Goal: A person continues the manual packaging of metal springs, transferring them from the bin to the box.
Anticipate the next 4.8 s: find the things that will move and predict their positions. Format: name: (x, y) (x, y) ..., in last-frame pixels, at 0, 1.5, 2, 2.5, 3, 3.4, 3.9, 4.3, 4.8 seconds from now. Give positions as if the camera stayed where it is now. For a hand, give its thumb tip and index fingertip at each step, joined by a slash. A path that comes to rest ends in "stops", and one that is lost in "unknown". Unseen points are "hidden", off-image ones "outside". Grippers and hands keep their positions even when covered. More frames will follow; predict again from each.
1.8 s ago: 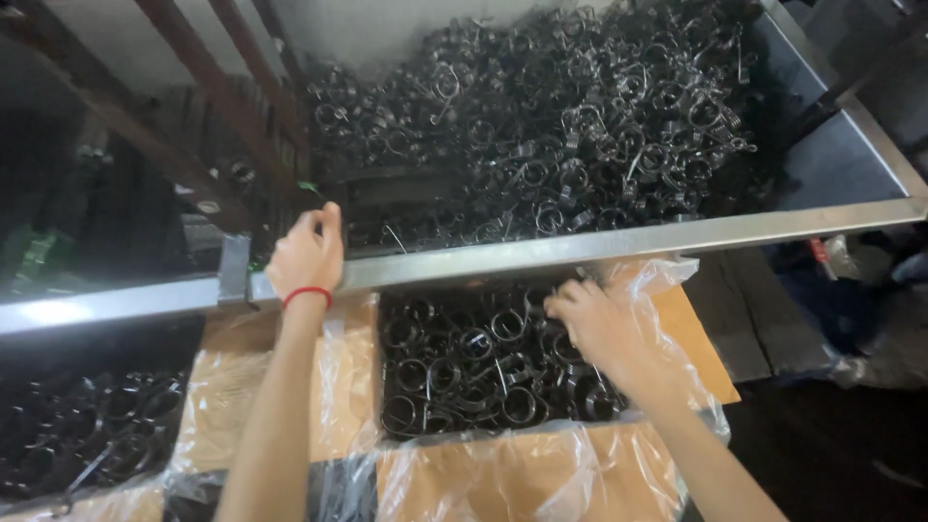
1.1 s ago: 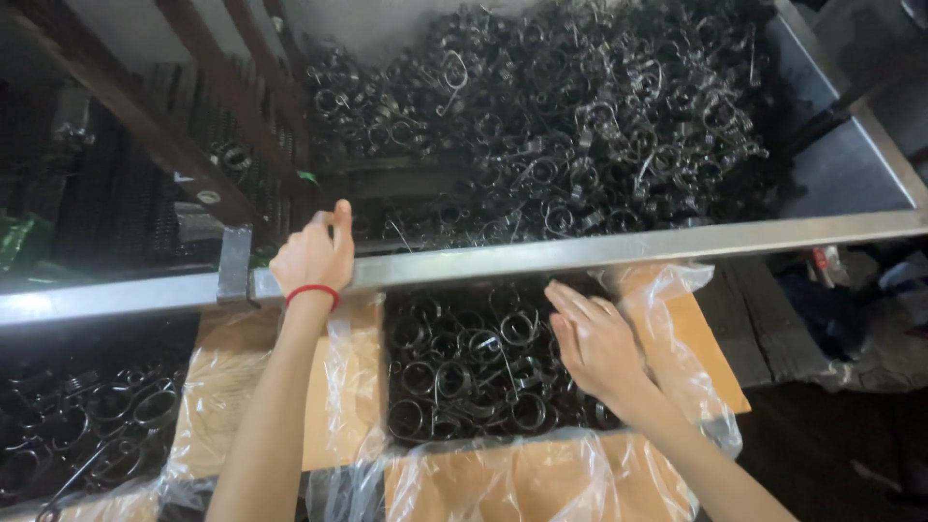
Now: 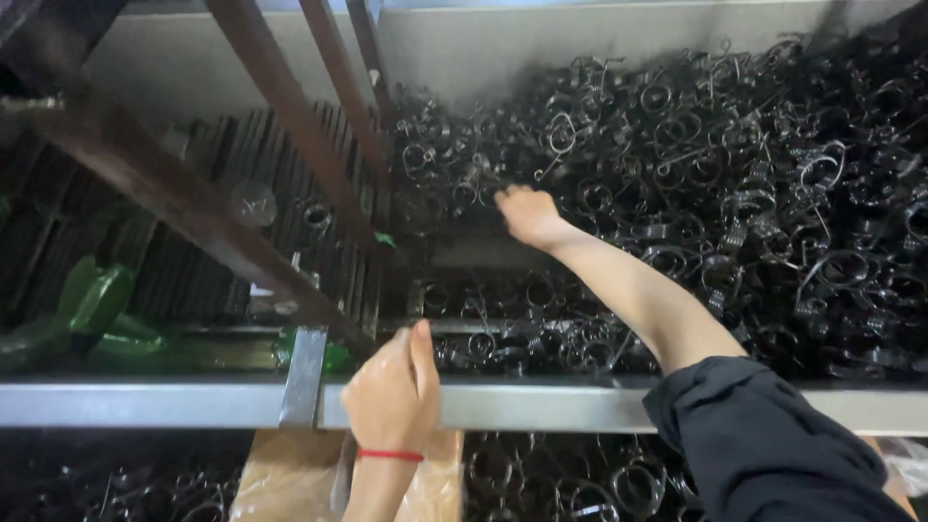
bunch of black torsion springs: hidden (554, 168) (579, 217) (707, 258) (684, 428) (658, 481) (694, 459) (681, 473) hidden
left hand: (418, 329)/(418, 366) (406, 325)/(410, 342) (423, 313)/(422, 359) (496, 328)/(482, 288) (623, 412)/(632, 405) (624, 464)/(618, 460) outside/(620, 484) (624, 469)/(621, 424) (631, 474)/(644, 432)
right hand: (511, 217)/(503, 203) (552, 184)/(555, 179) (563, 225)/(582, 222) (709, 256)/(688, 237) (728, 416)/(716, 411) (703, 471)/(682, 452) (725, 467)/(734, 436) (687, 500)/(683, 482) outside/(679, 459)

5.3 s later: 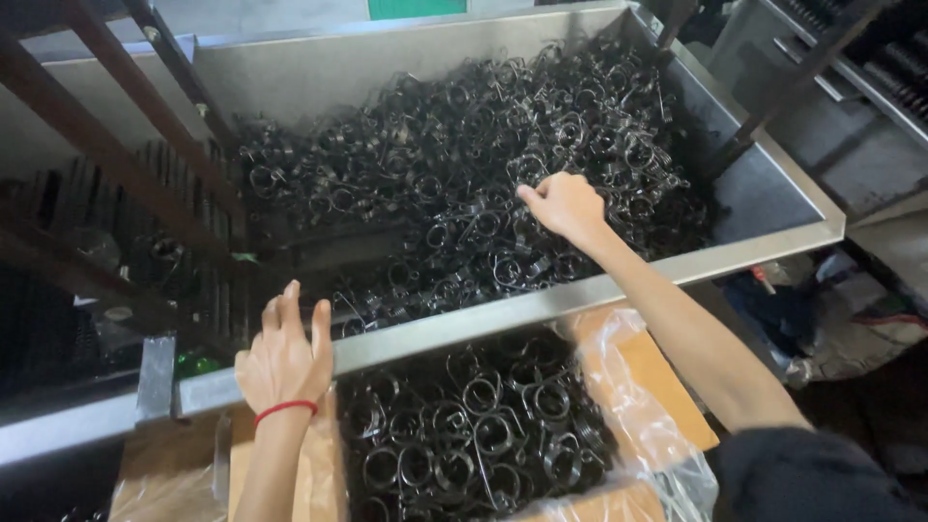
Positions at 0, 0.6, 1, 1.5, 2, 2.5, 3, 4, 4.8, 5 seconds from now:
bunch of black torsion springs: hidden (551, 139) (531, 198) (553, 213) (569, 74) (545, 176) (520, 210) (498, 421) hidden hidden
left hand: (322, 306)/(297, 286) (314, 303)/(287, 290) (315, 305)/(289, 296) (312, 313)/(289, 304) (308, 313)/(288, 309) (315, 306)/(293, 304) (340, 307)/(324, 280) (446, 435)/(441, 422) (463, 395)/(452, 359) (461, 400)/(452, 363)
right hand: (517, 189)/(529, 203) (580, 124)/(590, 145) (544, 202)/(549, 216) (552, 221)/(562, 217) (590, 51)/(576, 69) (551, 167)/(546, 166) (514, 197)/(502, 194) (509, 429)/(499, 395) (466, 415)/(461, 368) (469, 419)/(466, 370)

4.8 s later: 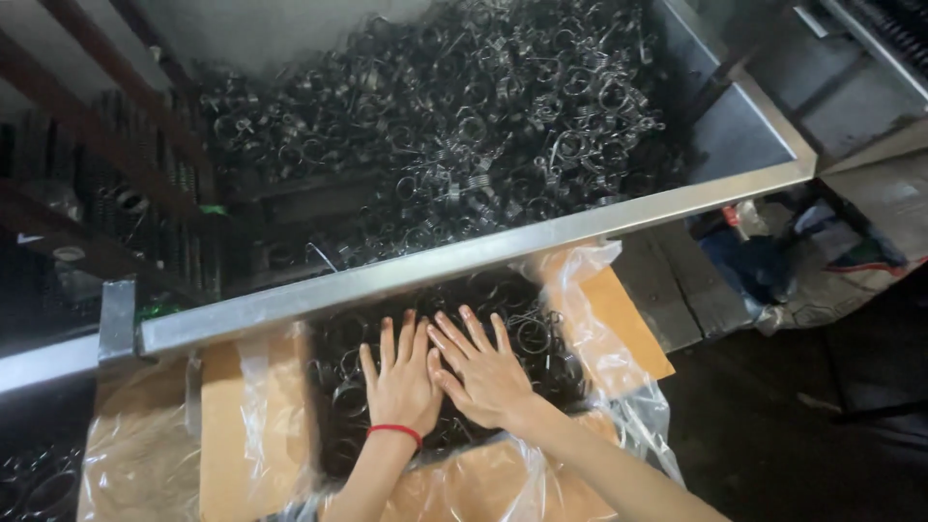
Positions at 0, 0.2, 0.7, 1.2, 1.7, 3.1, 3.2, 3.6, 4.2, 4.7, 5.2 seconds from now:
bunch of black torsion springs: hidden hidden hidden (510, 197) (488, 158) (414, 365) (412, 370) (410, 380) hidden hidden hidden
left hand: (434, 355)/(423, 320) (430, 359)/(422, 324) (220, 278)/(194, 275) (229, 286)/(219, 292) (249, 295)/(246, 314) (371, 371)/(377, 381) (372, 378)/(350, 374) (358, 424)/(351, 408) (378, 399)/(338, 367) (368, 370)/(348, 341) (267, 254)/(261, 263)
right hand: (435, 373)/(431, 329) (435, 377)/(433, 330) (544, 255)/(510, 238) (551, 190)/(528, 193) (504, 170)/(491, 155) (469, 368)/(463, 364) (470, 371)/(465, 367) (472, 376)/(468, 370) (372, 336)/(371, 333) (395, 365)/(394, 349) (494, 205)/(503, 213)

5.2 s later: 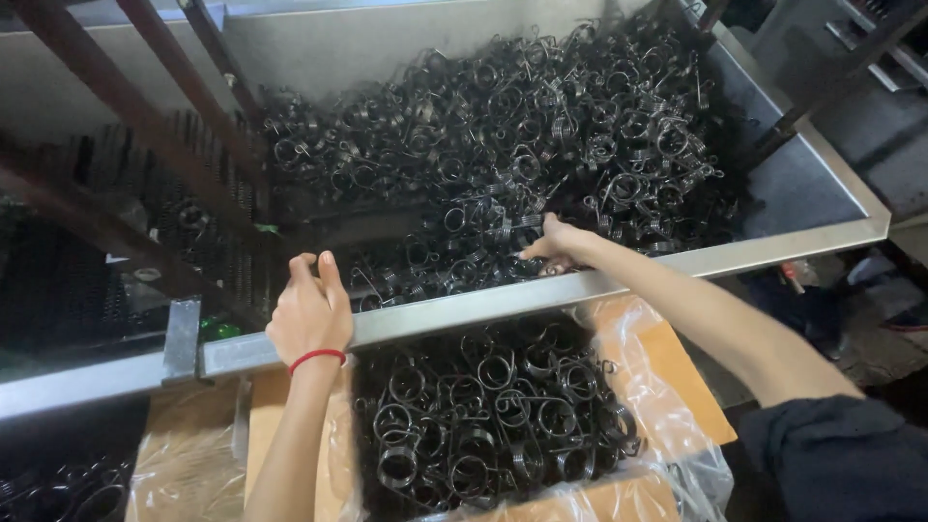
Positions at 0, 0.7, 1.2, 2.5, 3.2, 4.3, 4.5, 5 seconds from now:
bunch of black torsion springs: hidden (557, 226) (529, 231) (542, 104) (467, 363) hidden hidden hidden
left hand: (324, 257)/(315, 265) (314, 264)/(311, 281) (324, 260)/(320, 279) (340, 273)/(335, 290) (349, 269)/(344, 285) (359, 266)/(351, 285) (361, 270)/(354, 289) (357, 273)/(352, 302)
right hand: (534, 227)/(540, 236) (563, 243)/(552, 222) (541, 239)/(531, 225) (533, 103)/(540, 94) (449, 367)/(469, 371) (402, 389)/(422, 343) (417, 399)/(420, 353) (552, 255)/(554, 232)

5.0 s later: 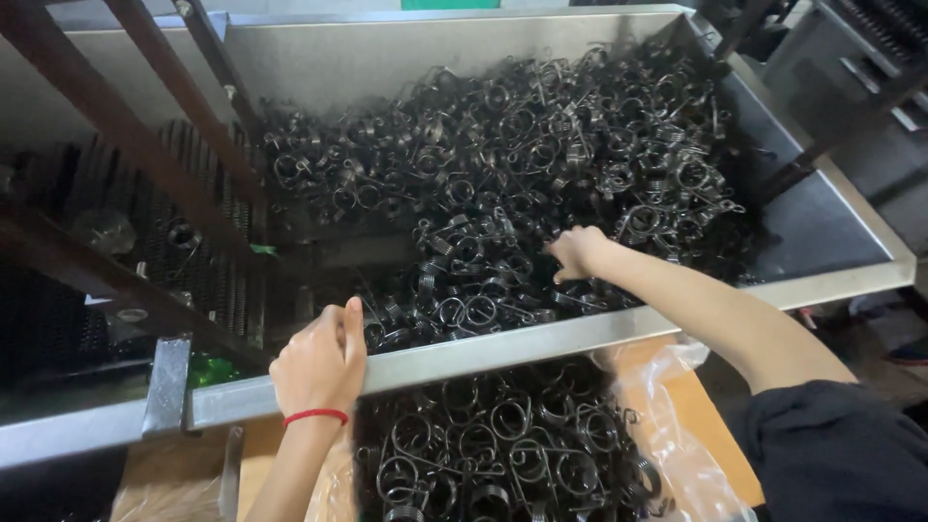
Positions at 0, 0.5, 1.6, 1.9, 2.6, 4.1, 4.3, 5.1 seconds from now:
bunch of black torsion springs: hidden (563, 225) (567, 216) (553, 206) (547, 389) hidden hidden hidden
left hand: (356, 305)/(349, 334) (352, 300)/(342, 344) (358, 315)/(350, 342) (376, 315)/(370, 317) (354, 302)/(342, 316) (351, 307)/(343, 332) (350, 308)/(343, 337) (345, 314)/(344, 342)
right hand: (554, 281)/(557, 257) (576, 235)/(581, 229) (560, 210)/(551, 194) (536, 201)/(537, 199) (556, 407)/(558, 383) (525, 292)/(524, 256) (494, 274)/(509, 263) (479, 327)/(499, 280)

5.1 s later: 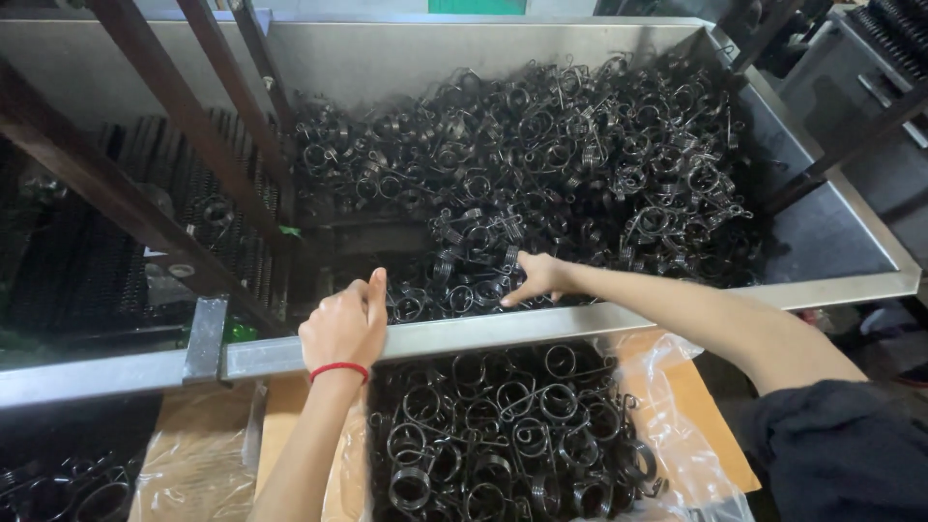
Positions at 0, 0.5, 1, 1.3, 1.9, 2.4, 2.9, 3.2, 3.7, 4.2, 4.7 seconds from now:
bunch of black torsion springs: hidden hidden hidden hidden hidden (599, 271) (642, 279) (683, 344) (709, 353) (706, 351) (596, 428)
left hand: (379, 274)/(374, 305) (386, 275)/(377, 304) (389, 277)/(379, 308) (390, 277)/(379, 314) (391, 272)/(383, 308) (400, 274)/(387, 306) (401, 276)/(391, 307) (402, 277)/(392, 303) (404, 275)/(394, 305) (405, 274)/(396, 307) (403, 270)/(392, 301)
right hand: (498, 304)/(518, 263) (557, 243)/(557, 241) (592, 135)/(603, 116) (587, 221)/(588, 210) (551, 297)/(586, 274) (574, 272)/(588, 278) (646, 261)/(627, 279) (693, 319)/(659, 346) (739, 315)/(684, 352) (738, 309)/(682, 353) (590, 464)/(597, 422)

